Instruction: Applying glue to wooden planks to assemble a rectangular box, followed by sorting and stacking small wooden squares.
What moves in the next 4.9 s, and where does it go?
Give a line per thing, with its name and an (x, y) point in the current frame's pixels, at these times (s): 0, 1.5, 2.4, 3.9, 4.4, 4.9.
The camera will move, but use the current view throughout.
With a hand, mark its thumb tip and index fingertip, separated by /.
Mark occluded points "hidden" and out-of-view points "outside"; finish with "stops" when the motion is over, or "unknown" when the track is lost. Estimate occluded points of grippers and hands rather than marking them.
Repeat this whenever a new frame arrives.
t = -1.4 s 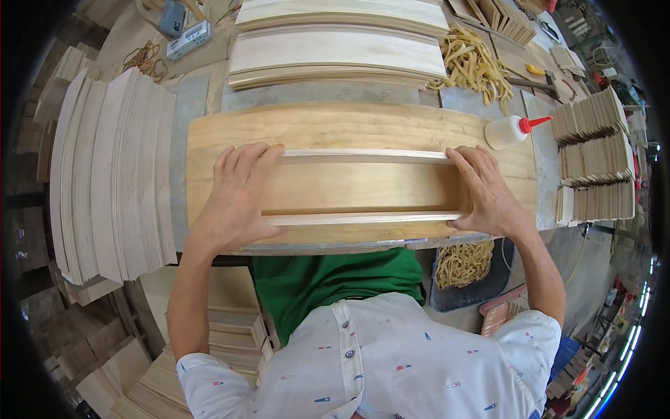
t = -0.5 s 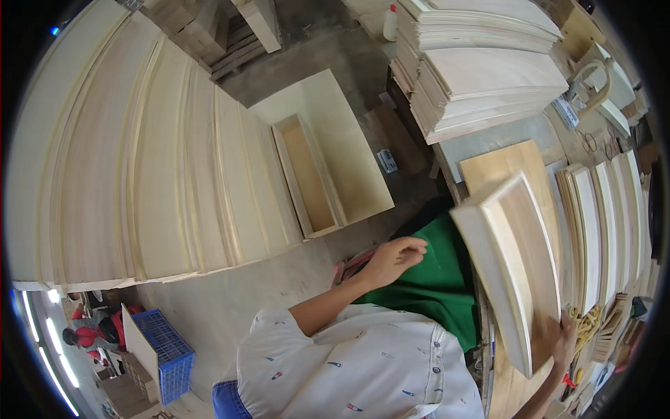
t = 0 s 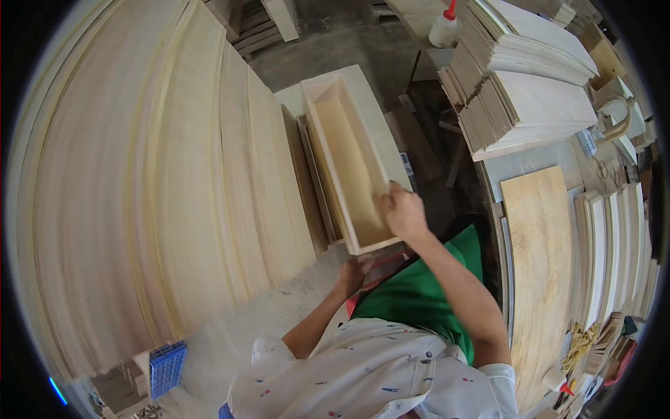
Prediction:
stack of long wooden planks: (610, 256) (610, 256) (610, 256) (608, 256) (608, 253) (627, 266)
left hand: (370, 263)/(370, 258) (554, 216)/(556, 207) (616, 189)/(606, 176) (605, 201)/(600, 190) (606, 199)/(602, 191) (626, 206)/(628, 194)
right hand: (386, 197)/(391, 194) (560, 342)/(560, 334) (617, 306)/(607, 308) (607, 303)/(596, 306) (607, 303)/(596, 305) (617, 330)/(618, 323)

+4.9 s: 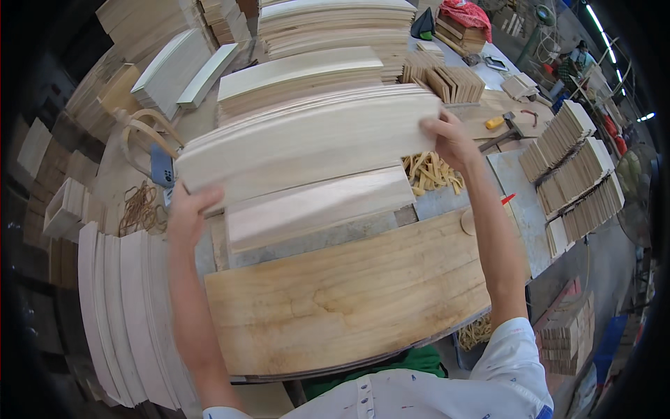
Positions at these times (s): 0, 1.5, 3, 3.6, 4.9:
stack of long wooden planks: (309, 144) (377, 314) (316, 189) (316, 198) (316, 198)
left hand: (213, 185)/(207, 160) (362, 415)/outside (205, 179)/(217, 180) (204, 181)/(216, 185) (247, 182)/(250, 178)
right hand: (424, 119)/(414, 102) (444, 262)/(397, 245) (404, 131)/(395, 141) (411, 130)/(401, 140) (385, 148)/(390, 148)

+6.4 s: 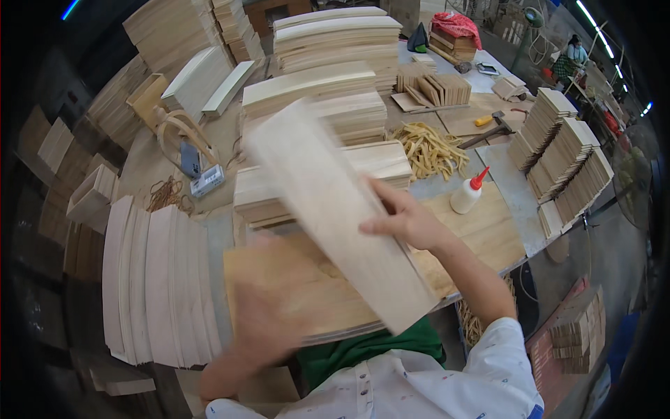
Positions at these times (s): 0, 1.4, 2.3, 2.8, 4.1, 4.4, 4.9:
stack of long wooden planks: (361, 170) (328, 188) (348, 176) stops
long pale wooden plank: (337, 215) (325, 164) (333, 156) stops
white glue bottle with red nozzle: (466, 196) (466, 196) (466, 196) (434, 205) hidden hidden (371, 233)
left hand: (310, 305)/(293, 262) (248, 202)/(230, 182) (246, 247)/(223, 228) (298, 326)/(283, 306) (574, 152)/(571, 131) (586, 136)/(574, 134) (587, 142)/(574, 131)
right hand: (362, 227)/(350, 180) (414, 153)/(406, 155) (480, 205)/(497, 194) (422, 218)/(432, 199) (581, 187)/(572, 181) (582, 170)/(573, 169) (580, 169)/(575, 164)

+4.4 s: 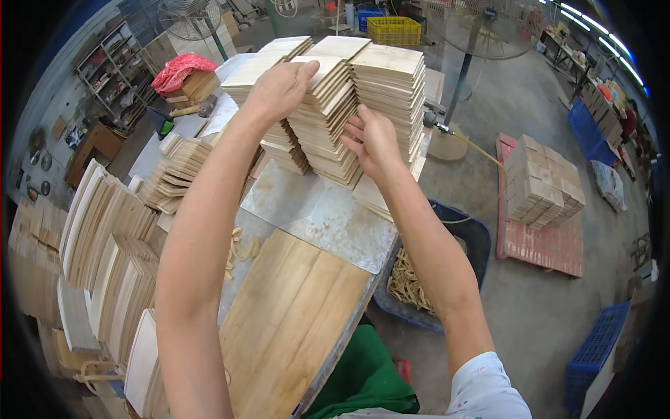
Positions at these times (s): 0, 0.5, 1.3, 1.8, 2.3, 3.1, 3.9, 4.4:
bunch of small wooden squares: (317, 76) (321, 77) (315, 74) (306, 55) (236, 229) (253, 293) (291, 328) (306, 336)
bunch of small wooden squares: hidden hidden hidden (324, 97) (310, 96) (274, 107) (308, 316) (325, 330)
left hand: (315, 64)/(306, 78) (325, 70)/(305, 73) (323, 104)/(303, 66) (307, 82)/(296, 52) (214, 253)/(225, 232) (235, 313)/(250, 289) (320, 350)/(267, 332) (320, 353)/(286, 343)
right hand: (360, 103)/(354, 110) (355, 106)/(350, 103) (342, 81)/(340, 74) (355, 90)/(353, 77) (306, 117)/(324, 80) (277, 134)/(281, 75) (308, 336)/(300, 282) (321, 339)/(299, 289)

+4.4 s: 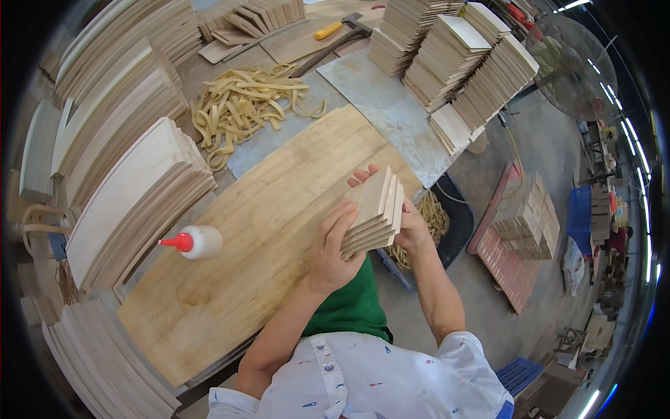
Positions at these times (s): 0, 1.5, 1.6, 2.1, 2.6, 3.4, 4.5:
bunch of small wooden squares: (368, 213) (326, 181) (312, 186) (341, 203) (339, 178) (331, 185) (275, 174)
bunch of small wooden squares: (385, 215) (360, 216) (365, 222) (360, 223) (349, 202) (335, 200) (291, 184)
left hand: (360, 241)/(353, 211) (290, 185)/(289, 171) (284, 160)/(282, 148) (363, 178)/(355, 175) (322, 204)/(304, 158) (324, 215)/(308, 183) (287, 200)/(255, 191)
right hand: (386, 220)/(371, 164) (381, 224)/(370, 195) (388, 226)/(378, 194) (370, 224)/(363, 184) (363, 203)/(364, 164) (347, 212)/(353, 166) (297, 181)/(305, 169)

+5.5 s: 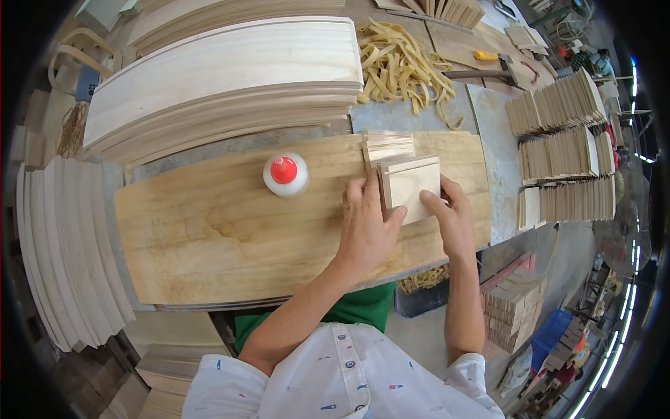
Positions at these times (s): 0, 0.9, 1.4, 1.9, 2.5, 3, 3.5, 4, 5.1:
bunch of small wooden squares: (410, 190) (408, 196) (410, 205) stops
short stack of small wooden squares: (530, 207) (530, 207) (530, 207) (530, 207) (530, 207) (525, 215) (522, 234) (423, 263) (419, 239)
left hand: (400, 211)/(374, 170) (390, 216)/(375, 173) (395, 230)/(374, 184) (392, 239)/(374, 193) (508, 233)/(522, 207) (511, 231)/(523, 210) (508, 252)/(512, 221) (403, 281)/(397, 245) (391, 267)/(386, 230)
right hand: (425, 193)/(430, 175) (419, 202)/(433, 182) (420, 212)/(436, 189) (418, 220)/(435, 200) (521, 240)/(519, 235) (517, 231)/(514, 224) (514, 255)/(520, 242) (434, 270)/(436, 249) (437, 237)/(440, 217)

